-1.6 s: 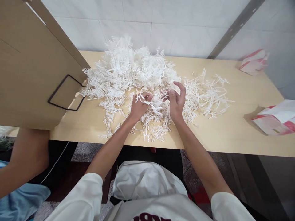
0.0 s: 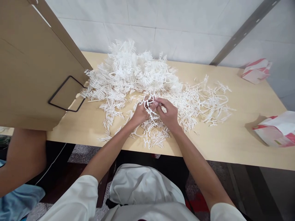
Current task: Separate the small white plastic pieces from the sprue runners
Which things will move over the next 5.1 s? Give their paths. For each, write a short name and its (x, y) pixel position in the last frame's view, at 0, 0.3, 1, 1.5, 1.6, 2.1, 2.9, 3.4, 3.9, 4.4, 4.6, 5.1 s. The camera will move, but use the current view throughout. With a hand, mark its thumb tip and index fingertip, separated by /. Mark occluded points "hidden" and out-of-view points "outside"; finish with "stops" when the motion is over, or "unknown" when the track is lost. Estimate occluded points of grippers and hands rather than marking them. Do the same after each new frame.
left hand: (159, 103)/(157, 102) (157, 102)/(158, 102) (153, 104)/(156, 105) (155, 102)/(155, 101) (156, 103)/(155, 103) (156, 107)/(157, 108) (154, 101)/(155, 101) (153, 104)/(156, 105) (158, 104)/(155, 108) (153, 103)/(155, 102) (151, 106)/(154, 104) (150, 109)/(152, 108)
right hand: (157, 105)/(155, 99) (159, 105)/(156, 101) (163, 101)/(163, 100) (155, 104)/(154, 101) (156, 104)/(155, 103) (161, 105)/(159, 107) (162, 102)/(159, 97) (157, 105)/(155, 103) (162, 106)/(160, 107) (155, 105)/(154, 101) (155, 105)/(154, 105) (154, 107)/(156, 112)

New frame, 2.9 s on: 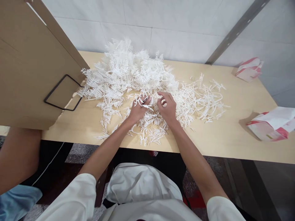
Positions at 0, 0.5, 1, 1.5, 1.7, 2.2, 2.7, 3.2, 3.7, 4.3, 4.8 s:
left hand: (151, 99)/(152, 99) (150, 102)/(152, 103) (154, 102)/(151, 105) (150, 101)/(152, 100) (148, 104)/(151, 102) (147, 107)/(149, 106) (152, 103)/(153, 104) (153, 102)/(153, 102) (152, 101)/(152, 102) (154, 104)/(152, 105) (151, 99)/(150, 99)
right hand: (159, 99)/(156, 95) (154, 103)/(151, 101) (159, 104)/(156, 105) (151, 103)/(150, 99) (151, 103)/(151, 103) (151, 105)/(152, 110) (155, 105)/(153, 103) (161, 101)/(160, 101) (153, 103)/(152, 102) (157, 105)/(154, 107) (153, 101)/(151, 101)

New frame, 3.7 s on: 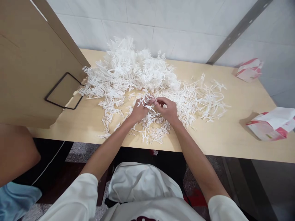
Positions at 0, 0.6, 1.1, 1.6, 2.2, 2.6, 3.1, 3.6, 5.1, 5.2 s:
white branched plastic sprue runner: (147, 104) (147, 106) (146, 103) (146, 106) (151, 100) (151, 101) (149, 102) (150, 104) (156, 98) (155, 97)
left hand: (154, 100)/(154, 101) (157, 104)/(154, 104) (154, 98)/(152, 98) (153, 94)/(150, 98) (156, 96)/(158, 93) (148, 94)/(148, 85) (153, 98)/(148, 87) (153, 101)/(147, 95) (157, 100)/(155, 98) (155, 97)/(152, 99)
right hand: (155, 103)/(154, 102) (159, 105)/(156, 106) (156, 101)/(153, 100) (159, 105)/(156, 108) (156, 100)/(156, 99) (170, 92)/(172, 93) (157, 102)/(160, 94) (151, 108)/(153, 103) (158, 100)/(160, 89) (157, 100)/(163, 87)

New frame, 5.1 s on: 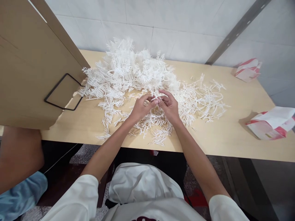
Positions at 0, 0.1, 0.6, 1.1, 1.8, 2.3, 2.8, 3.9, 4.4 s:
white branched plastic sprue runner: (156, 98) (155, 98) (153, 100) (149, 100) (151, 101) (149, 101) (147, 101) (151, 103) (149, 100)
left hand: (157, 100)/(155, 99) (155, 97)/(152, 99) (158, 104)/(154, 99) (156, 99)/(156, 100) (152, 97)/(151, 100) (158, 100)/(155, 102) (149, 99)/(148, 98) (155, 105)/(153, 104) (152, 98)/(151, 100)
right hand: (158, 100)/(160, 90) (157, 101)/(163, 88) (158, 102)/(157, 94) (157, 99)/(155, 98) (160, 99)/(162, 101) (153, 102)/(154, 103) (154, 104)/(154, 108) (154, 108)/(156, 111) (154, 106)/(151, 106)

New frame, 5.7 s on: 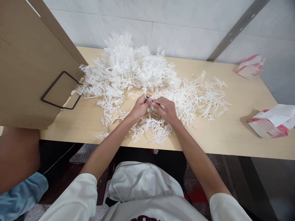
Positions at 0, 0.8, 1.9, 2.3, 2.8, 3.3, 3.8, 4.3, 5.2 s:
white branched plastic sprue runner: (149, 99) (149, 98) (149, 97) (153, 101) (155, 102) (149, 97) (151, 98) (150, 99) (155, 100)
left hand: (154, 97)/(151, 101) (150, 100)/(151, 102) (156, 98)/(153, 99) (149, 106)/(151, 107) (157, 104)/(155, 106) (155, 97)/(152, 98) (157, 100)/(154, 101) (154, 96)/(151, 103) (152, 102)/(155, 97)
right hand: (153, 104)/(150, 105) (152, 103)/(150, 103) (152, 103)/(152, 105) (155, 106)/(159, 110) (159, 105)/(162, 111) (150, 103)/(149, 104) (154, 104)/(157, 106) (154, 109)/(156, 113) (155, 100)/(157, 104)

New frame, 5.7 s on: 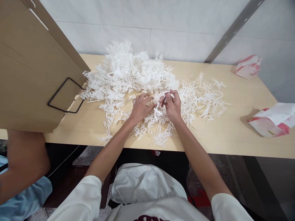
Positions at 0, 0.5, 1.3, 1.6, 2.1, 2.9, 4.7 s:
white branched plastic sprue runner: (161, 106) (162, 102) (172, 98) (178, 102) (174, 100) (165, 104) (154, 101)
left hand: (156, 103)/(154, 98) (153, 99)/(150, 96) (127, 87)/(128, 91) (136, 89)/(132, 88) (149, 102)/(149, 104) (145, 96)/(149, 102) (140, 89)/(140, 81)
right hand: (169, 93)/(165, 93) (156, 99)/(155, 99) (180, 88)/(177, 91) (180, 90)/(177, 94) (177, 88)/(170, 91) (164, 97)/(162, 94) (174, 93)/(160, 99)

